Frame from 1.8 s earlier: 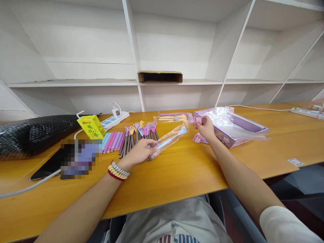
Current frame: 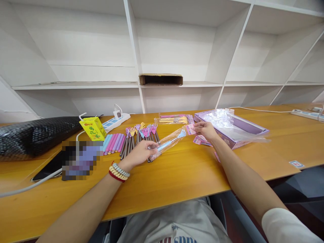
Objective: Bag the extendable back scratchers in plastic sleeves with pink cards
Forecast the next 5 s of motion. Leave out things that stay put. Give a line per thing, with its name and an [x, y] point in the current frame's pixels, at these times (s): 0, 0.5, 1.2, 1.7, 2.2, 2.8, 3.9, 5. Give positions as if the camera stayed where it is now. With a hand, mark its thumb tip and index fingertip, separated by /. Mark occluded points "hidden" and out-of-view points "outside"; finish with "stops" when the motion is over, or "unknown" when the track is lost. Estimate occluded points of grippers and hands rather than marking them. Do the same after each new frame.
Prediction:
clear sleeve with blue back scratcher: [170, 142] [170, 142] [171, 141] [172, 142] [170, 136] [166, 118] [168, 136] [174, 119]
pink label card: [190, 129] [190, 129] [190, 128] [192, 129] [186, 118] [172, 92] [179, 116] [188, 119]
left hand: [160, 151]/[161, 151] [160, 151]/[162, 151] [160, 151]/[161, 151] [161, 152]/[162, 150] [164, 147]/[162, 147] [161, 143]/[159, 143] [165, 148]/[161, 151] [158, 142]/[157, 144]
right hand: [192, 129]/[194, 127] [193, 130]/[192, 128] [191, 127]/[188, 129] [191, 129]/[193, 131] [189, 125]/[191, 124] [158, 149]/[159, 144] [164, 153]/[165, 156] [163, 118]/[163, 119]

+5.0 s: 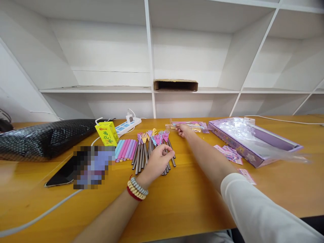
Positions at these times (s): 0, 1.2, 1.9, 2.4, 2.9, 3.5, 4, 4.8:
empty clear plastic sleeve: hidden hidden hidden hidden [262, 134] [189, 142] [182, 164] [180, 177]
left hand: [175, 152]/[173, 154] [174, 160]/[174, 162] [175, 161]/[174, 163] [176, 163]/[175, 165] [177, 163]/[176, 165] [181, 163]/[180, 151] [178, 155]/[176, 149] [181, 164]/[179, 154]
right hand: [175, 124]/[175, 125] [210, 146]/[209, 140] [215, 147]/[217, 144] [242, 135]/[246, 133] [257, 133]/[263, 129] [186, 147]/[190, 134] [181, 162]/[180, 152] [197, 140]/[196, 143]

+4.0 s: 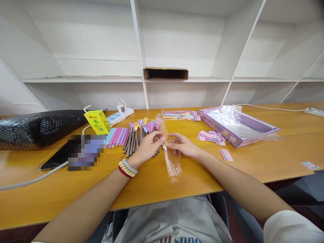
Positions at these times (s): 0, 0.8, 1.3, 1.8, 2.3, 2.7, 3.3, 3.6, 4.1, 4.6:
empty clear plastic sleeve: [169, 147] [167, 158] [161, 161] [165, 158] [172, 150] [159, 139] [159, 133] [141, 114] [159, 127] [144, 118]
left hand: [165, 139]/[164, 135] [167, 146]/[166, 139] [166, 150]/[167, 146] [166, 150]/[167, 145] [166, 154]/[167, 150] [162, 139]/[161, 137] [157, 137]/[156, 136] [150, 127]/[146, 126] [164, 136]/[159, 131] [156, 131]/[154, 130]
right hand: [168, 146]/[168, 137] [183, 125]/[183, 129] [185, 124]/[186, 123] [191, 122]/[191, 122] [191, 122]/[195, 120] [190, 119]/[182, 125] [190, 120]/[191, 121] [175, 135]/[174, 134] [172, 146]/[168, 141] [197, 135]/[195, 129]

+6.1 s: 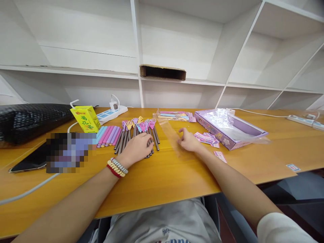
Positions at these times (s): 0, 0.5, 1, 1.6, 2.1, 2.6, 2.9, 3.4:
pink-claw extendable back scratcher: hidden hidden hidden [177, 130] [177, 131] [172, 122] [177, 116] [176, 120]
left hand: [153, 143]/[152, 142] [163, 148]/[156, 149] [153, 138]/[147, 143] [159, 140]/[159, 145] [160, 139]/[155, 146] [132, 126]/[132, 128] [114, 121]/[115, 122] [122, 123]/[119, 131]
right hand: [179, 141]/[179, 132] [177, 145]/[179, 146] [177, 145]/[177, 145] [183, 125]/[179, 126] [186, 122]/[177, 128] [214, 109]/[215, 119] [246, 106]/[243, 116] [234, 108]/[230, 116]

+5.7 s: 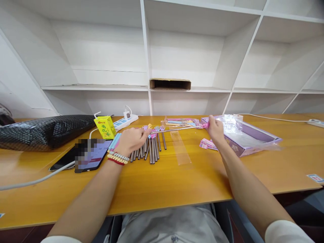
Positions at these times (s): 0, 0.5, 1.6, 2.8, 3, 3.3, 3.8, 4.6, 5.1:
pink-claw extendable back scratcher: [177, 130] [169, 140] [183, 124] [180, 133] [177, 135] [175, 141] [184, 141] [183, 144] [182, 145]
left hand: [150, 132]/[142, 139] [166, 143]/[158, 142] [137, 129]/[137, 128] [148, 138]/[148, 138] [153, 141]/[154, 141] [167, 145]/[167, 146] [172, 148]/[177, 144] [123, 145]/[128, 131] [121, 148]/[128, 133]
right hand: [204, 117]/[208, 128] [178, 133]/[182, 139] [236, 112]/[231, 122] [224, 116]/[215, 125] [209, 119]/[203, 129] [192, 126]/[186, 138] [176, 141]/[176, 143] stops

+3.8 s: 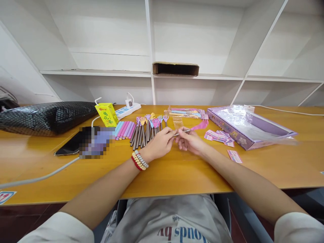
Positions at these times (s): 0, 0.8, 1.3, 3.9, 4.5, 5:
pink-claw extendable back scratcher: [188, 131] [187, 134] [186, 135] [186, 137] [192, 130] [199, 126]
pink handle grip: hidden hidden hidden [122, 126] [149, 121] [166, 133]
left hand: [175, 138]/[181, 134] [125, 133]/[130, 120] [123, 136]/[130, 121] [126, 135]/[119, 132] [147, 131]/[143, 131] [157, 141]/[155, 143]
right hand: [180, 130]/[180, 133] [182, 130]/[181, 134] [180, 131]/[179, 135] [177, 134]/[180, 138] [188, 126]/[184, 129] [197, 122]/[191, 124]

